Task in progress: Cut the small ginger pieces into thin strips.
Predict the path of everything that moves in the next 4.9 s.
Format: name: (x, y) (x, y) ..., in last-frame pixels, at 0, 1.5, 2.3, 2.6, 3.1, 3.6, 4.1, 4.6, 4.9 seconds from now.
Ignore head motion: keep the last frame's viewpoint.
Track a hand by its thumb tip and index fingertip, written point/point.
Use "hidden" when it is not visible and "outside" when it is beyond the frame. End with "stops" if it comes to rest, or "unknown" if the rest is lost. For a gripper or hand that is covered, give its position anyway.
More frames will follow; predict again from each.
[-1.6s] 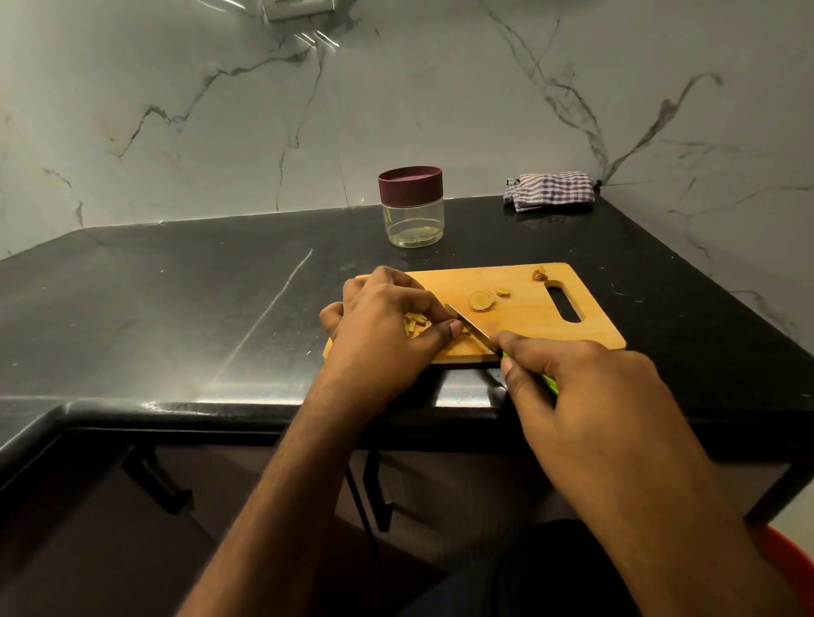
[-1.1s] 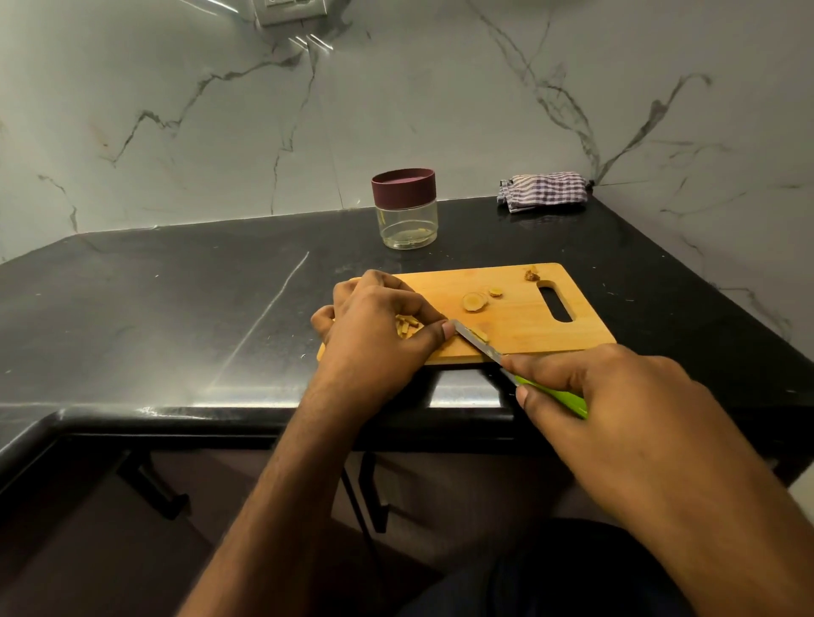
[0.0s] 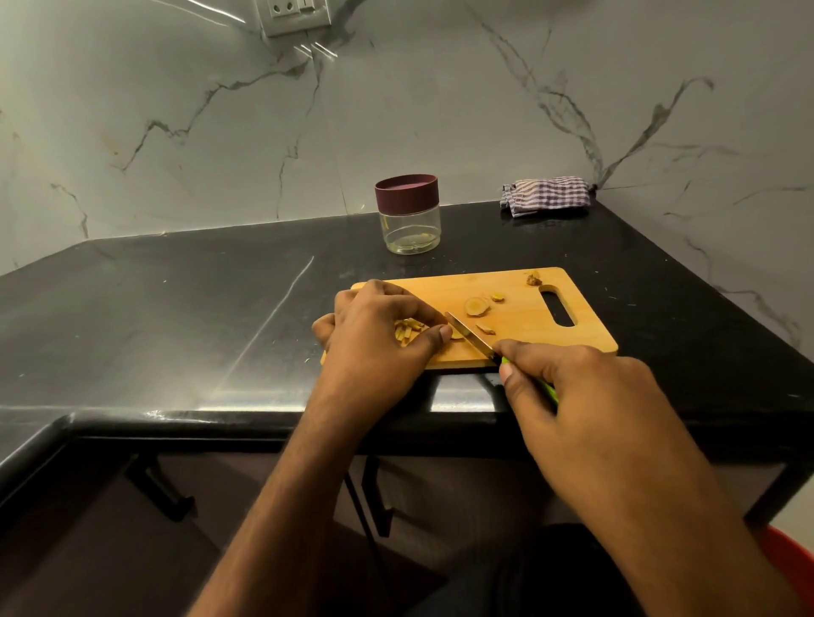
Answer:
green-handled knife: (501, 359) (507, 368) (492, 360) (491, 363) (488, 363) (503, 363) (478, 361) (501, 355) (493, 358)
left hand: (453, 324)/(451, 323) (457, 320)/(470, 312) (455, 323)/(446, 335) (457, 323)/(446, 335) (455, 324)/(444, 339) (454, 322)/(445, 316) (450, 311)/(447, 319) (422, 305)/(423, 306) (450, 324)/(447, 321)
right hand: (497, 345)/(484, 308) (496, 361)/(484, 315) (490, 345)/(472, 313) (488, 347)/(473, 308) (482, 353)/(471, 311) (495, 353)/(483, 297) (462, 361)/(445, 297) (490, 343)/(478, 297) (490, 343)/(475, 307)

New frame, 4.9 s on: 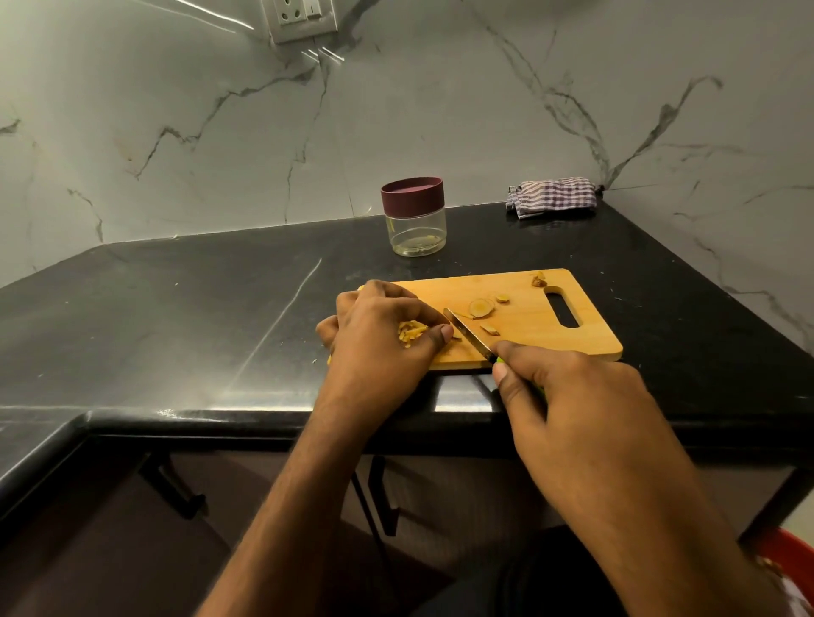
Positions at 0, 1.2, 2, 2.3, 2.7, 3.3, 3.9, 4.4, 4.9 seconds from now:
green-handled knife: (496, 359) (511, 371) (483, 366) (490, 360) (496, 357) (482, 353) (507, 370) (503, 361) (496, 365)
left hand: (455, 325)/(451, 323) (459, 325)/(450, 331) (446, 312)/(438, 320) (419, 309)/(415, 306) (457, 324)/(447, 326) (459, 324)/(447, 331) (454, 324)/(445, 327) (446, 314)/(441, 317) (453, 324)/(446, 325)
right hand: (492, 344)/(478, 309) (501, 356)/(491, 311) (467, 377)/(445, 311) (479, 360)/(465, 304) (493, 345)/(481, 313) (474, 340)/(466, 316) (501, 353)/(488, 315) (495, 363)/(486, 316) (492, 348)/(477, 343)

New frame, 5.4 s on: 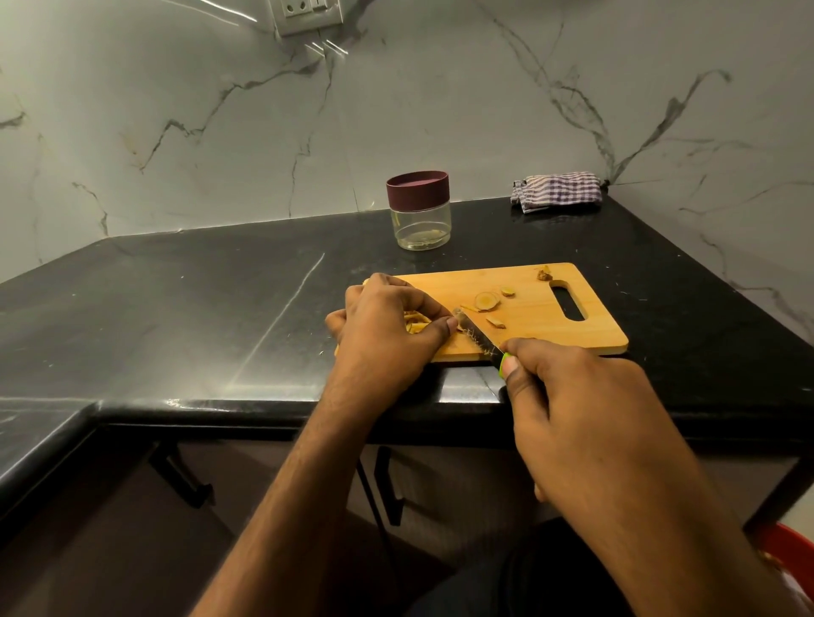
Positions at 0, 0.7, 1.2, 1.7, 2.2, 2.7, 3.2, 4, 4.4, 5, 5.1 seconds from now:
green-handled knife: (504, 359) (488, 351) (506, 361) (491, 352) (511, 345) (507, 329) (492, 344) (562, 339) (550, 352) (524, 350) (521, 353)
narrow ginger sliver: (496, 323) (496, 323) (496, 323) (496, 323) (496, 323) (496, 323) (496, 323) (501, 324) (492, 322) (469, 328) (469, 327)
left hand: (458, 316)/(451, 316) (459, 316)/(453, 318) (457, 316)/(449, 316) (451, 293)/(440, 287) (414, 290)/(416, 285) (431, 291)/(422, 281) (438, 296)/(432, 286) (501, 326)/(493, 312) (485, 324)/(486, 314) (471, 316)/(464, 318) (470, 316)/(463, 313)
right hand: (501, 341)/(484, 336) (480, 337)/(470, 323) (499, 347)/(490, 296) (480, 362)/(466, 295) (506, 337)/(493, 301) (506, 323)/(496, 279) (486, 335)/(479, 300) (567, 327)/(553, 293) (551, 336)/(535, 302) (523, 330)/(504, 304) (520, 328)/(501, 303)

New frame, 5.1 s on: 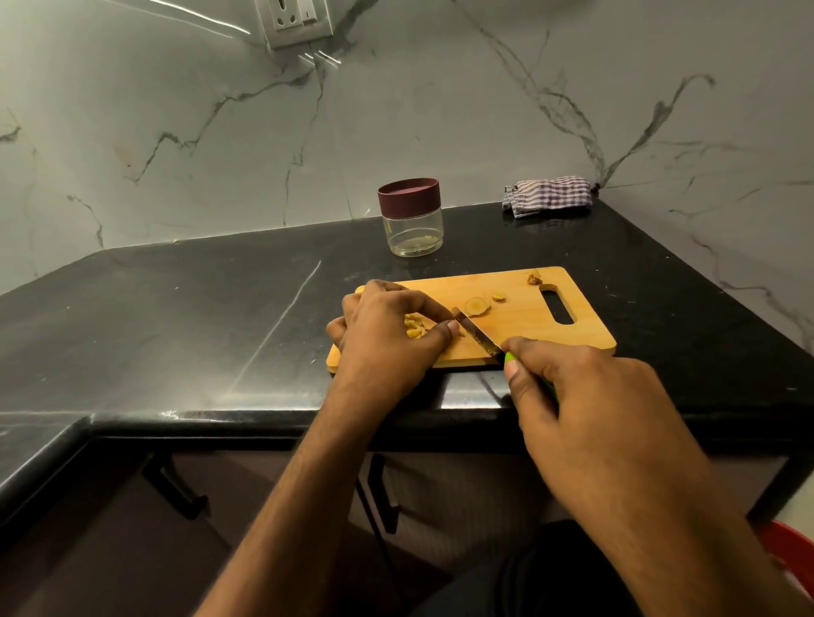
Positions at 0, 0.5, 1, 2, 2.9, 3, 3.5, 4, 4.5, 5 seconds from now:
green-handled knife: (507, 357) (492, 353) (513, 375) (515, 356) (502, 365) (502, 364) (500, 365) (500, 364) (498, 364) (488, 359)
right hand: (505, 334)/(488, 309) (488, 336)/(477, 314) (508, 355)/(491, 322) (511, 345)/(493, 329) (499, 346)/(479, 341) (500, 344)/(480, 340) (493, 346)/(477, 326) (494, 343)/(478, 329) (495, 344)/(477, 328) (484, 344)/(471, 322)

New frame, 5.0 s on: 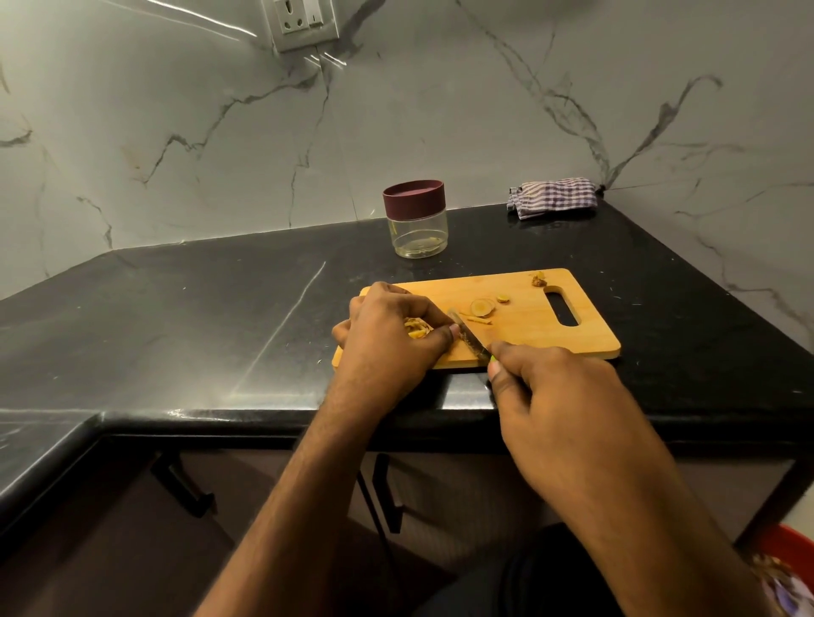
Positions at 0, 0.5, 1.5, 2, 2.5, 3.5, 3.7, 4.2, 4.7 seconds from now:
green-handled knife: (492, 360) (518, 370) (516, 379) (509, 368) (494, 359) (487, 348) (500, 342) (528, 330) (535, 329)
left hand: (466, 325)/(455, 330) (452, 321)/(449, 321) (441, 317)/(438, 315) (422, 297)/(439, 297) (367, 281)/(386, 275) (433, 293)/(435, 298) (463, 300)/(460, 300) (467, 282)/(467, 253) (486, 296)/(477, 276)
right hand: (488, 346)/(475, 324) (515, 359)/(501, 306) (503, 379)/(482, 324) (497, 361)/(485, 323) (489, 346)/(478, 306) (487, 341)/(470, 304) (498, 336)/(486, 301) (536, 322)/(521, 301) (547, 322)/(531, 302)

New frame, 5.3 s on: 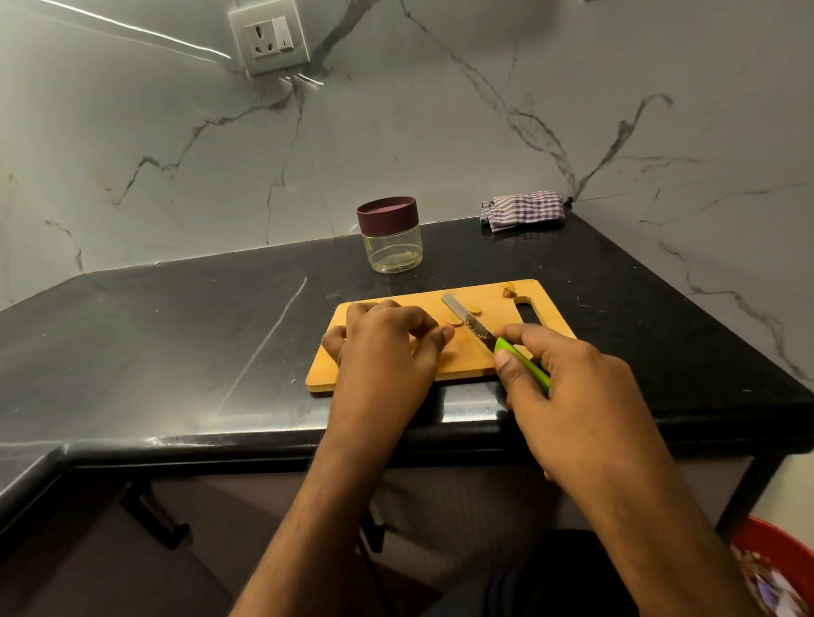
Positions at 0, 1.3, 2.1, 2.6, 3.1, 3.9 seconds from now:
green-handled knife: (499, 345) (497, 377) (487, 361) (484, 366) (489, 366) (479, 361)
left hand: (448, 321)/(440, 321) (435, 329)/(437, 320) (434, 326)/(434, 320) (417, 315)/(432, 303) (411, 327)/(424, 299) (435, 329)/(436, 326)
right hand: (493, 345)/(490, 308) (492, 365)/(480, 324) (487, 350)/(479, 313) (483, 360)/(472, 316) (488, 357)/(477, 311) (476, 350)/(467, 321)

